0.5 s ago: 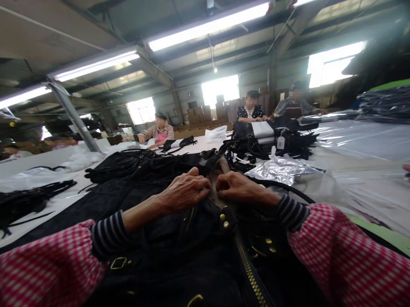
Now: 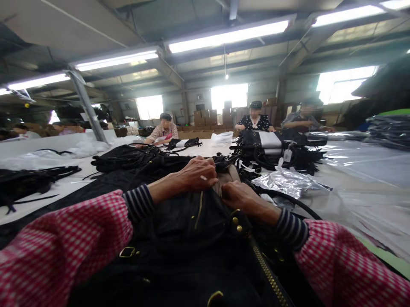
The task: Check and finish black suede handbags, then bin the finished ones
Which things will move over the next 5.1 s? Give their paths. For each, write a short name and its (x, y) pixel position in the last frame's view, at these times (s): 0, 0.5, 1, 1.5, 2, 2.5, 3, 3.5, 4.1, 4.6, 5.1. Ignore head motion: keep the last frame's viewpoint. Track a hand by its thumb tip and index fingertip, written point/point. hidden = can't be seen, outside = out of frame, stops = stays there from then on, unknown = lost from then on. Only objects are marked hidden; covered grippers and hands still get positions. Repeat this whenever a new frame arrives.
black suede handbag with gold zipper: (202, 243) (209, 239) (213, 239) (216, 237) (215, 234) (212, 234) (209, 236) (219, 229) (217, 228) (209, 232) (211, 226)
left hand: (218, 182)/(210, 185) (215, 187)/(219, 185) (220, 185)/(218, 185) (217, 182)/(216, 183) (216, 181)/(216, 181) (213, 178)/(213, 181) (213, 178)/(213, 181) (218, 179)/(219, 179) (224, 178)/(221, 178) (206, 177)/(215, 173) (215, 182)/(220, 179)
right hand: (221, 199)/(225, 197) (223, 184)/(224, 183) (238, 184)/(232, 182) (233, 183)/(233, 184) (230, 180)/(234, 184) (233, 190)/(236, 194) (230, 190)/(233, 194) (222, 185)/(222, 184) (220, 185)/(222, 186) (217, 183)/(215, 183) (219, 180)/(220, 182)

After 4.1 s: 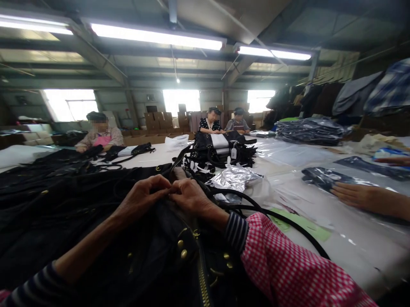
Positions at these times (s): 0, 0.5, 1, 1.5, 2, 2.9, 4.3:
black suede handbag with gold zipper: (170, 254) (160, 263) (163, 255) (163, 253) (164, 250) (166, 226) (170, 265)
left hand: (174, 189)/(172, 190) (153, 192)/(165, 185) (165, 196)/(172, 190) (170, 194)/(172, 194) (171, 197)/(170, 201) (180, 207)/(179, 213) (168, 192)/(168, 194)
right hand: (172, 198)/(174, 199) (169, 196)/(166, 197) (170, 192)/(172, 194) (170, 189)/(172, 191) (171, 192)/(173, 193) (210, 177)/(205, 179) (192, 195)/(186, 193)

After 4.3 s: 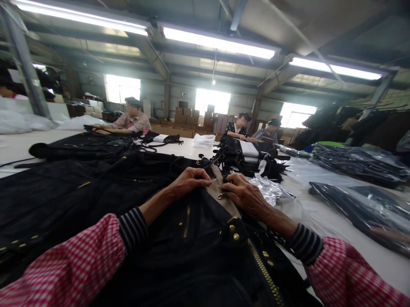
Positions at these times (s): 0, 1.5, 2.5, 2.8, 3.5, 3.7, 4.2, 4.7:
black suede handbag with gold zipper: (205, 246) (205, 246) (201, 243) (201, 241) (202, 243) (201, 243) (193, 233) (190, 234)
right hand: (227, 192)/(221, 189) (232, 185)/(230, 181) (211, 176)/(217, 180) (215, 174)/(218, 178) (212, 176)/(216, 179) (212, 176)/(216, 178) (211, 178)/(214, 181) (217, 175)/(221, 176)

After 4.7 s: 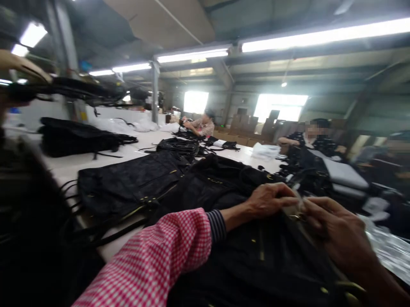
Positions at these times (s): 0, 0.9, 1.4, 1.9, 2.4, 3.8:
black suede handbag with gold zipper: (259, 256) (277, 280) (277, 290) (275, 276) (279, 259) (290, 280)
small white hang tag: hidden (377, 263) (366, 258) (345, 224) (327, 195) hidden
left hand: (301, 203)/(295, 202) (283, 214)/(300, 225) (290, 213)/(295, 226) (307, 187)/(312, 196) (294, 210)/(300, 210) (283, 167)/(278, 172)
right hand: (307, 202)/(309, 204) (386, 281)/(349, 244) (358, 266)/(344, 245) (297, 207)/(295, 204) (339, 212)/(326, 209) (368, 258)/(357, 258)

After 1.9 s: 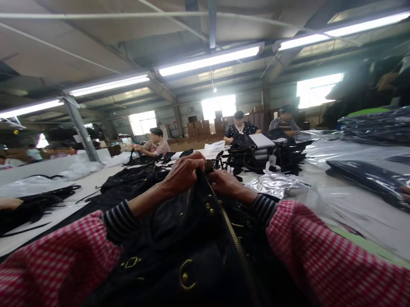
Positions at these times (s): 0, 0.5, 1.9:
black suede handbag with gold zipper: (195, 239) (209, 227) (223, 236)
small white hang tag: (240, 182) (227, 169) hidden
left hand: (198, 173)/(201, 177) (211, 188)/(217, 186) (212, 160)/(211, 165)
right hand: (208, 186)/(207, 185) (233, 176)/(231, 178) (239, 196)/(238, 199)

